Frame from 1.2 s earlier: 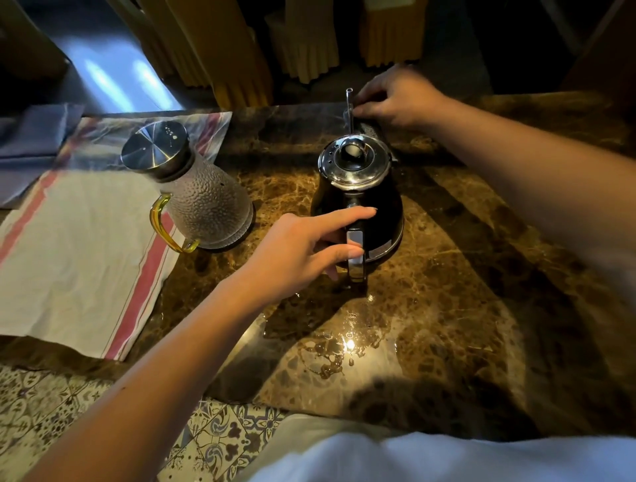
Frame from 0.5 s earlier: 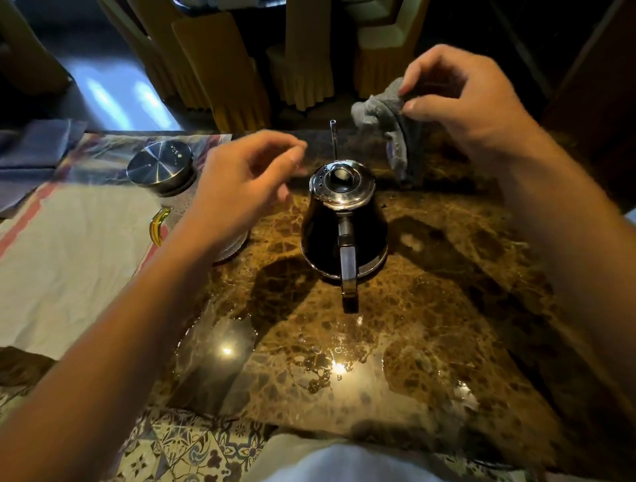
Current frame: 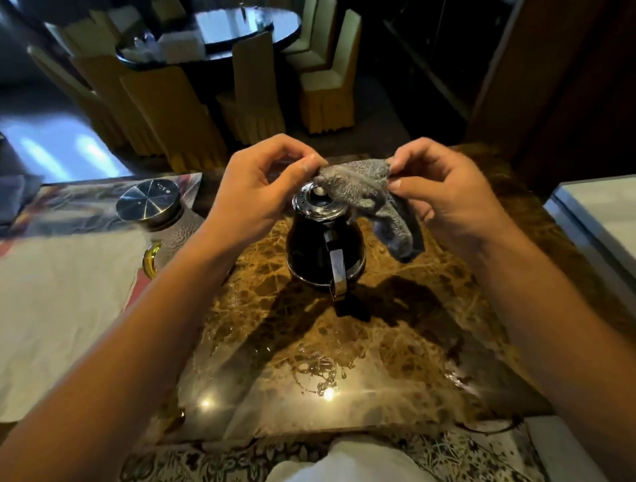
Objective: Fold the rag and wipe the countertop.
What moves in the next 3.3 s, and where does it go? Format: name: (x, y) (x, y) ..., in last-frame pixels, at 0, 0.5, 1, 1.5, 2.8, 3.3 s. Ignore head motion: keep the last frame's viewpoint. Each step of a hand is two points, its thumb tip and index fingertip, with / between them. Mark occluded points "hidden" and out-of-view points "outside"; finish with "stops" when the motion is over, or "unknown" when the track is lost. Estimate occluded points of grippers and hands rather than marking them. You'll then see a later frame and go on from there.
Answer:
grey rag: (376, 197) (351, 283) (471, 262) (534, 182) (486, 244) (485, 240)
left hand: (313, 158)/(317, 163) (392, 212)/(388, 213) (501, 230)/(474, 240) (498, 153)/(497, 148) (494, 256)/(452, 220) (487, 257)/(450, 218)
right hand: (387, 190)/(392, 172) (355, 286)/(352, 271) (504, 236)/(496, 243) (561, 154)/(551, 155) (500, 198)/(505, 197) (513, 188)/(512, 186)

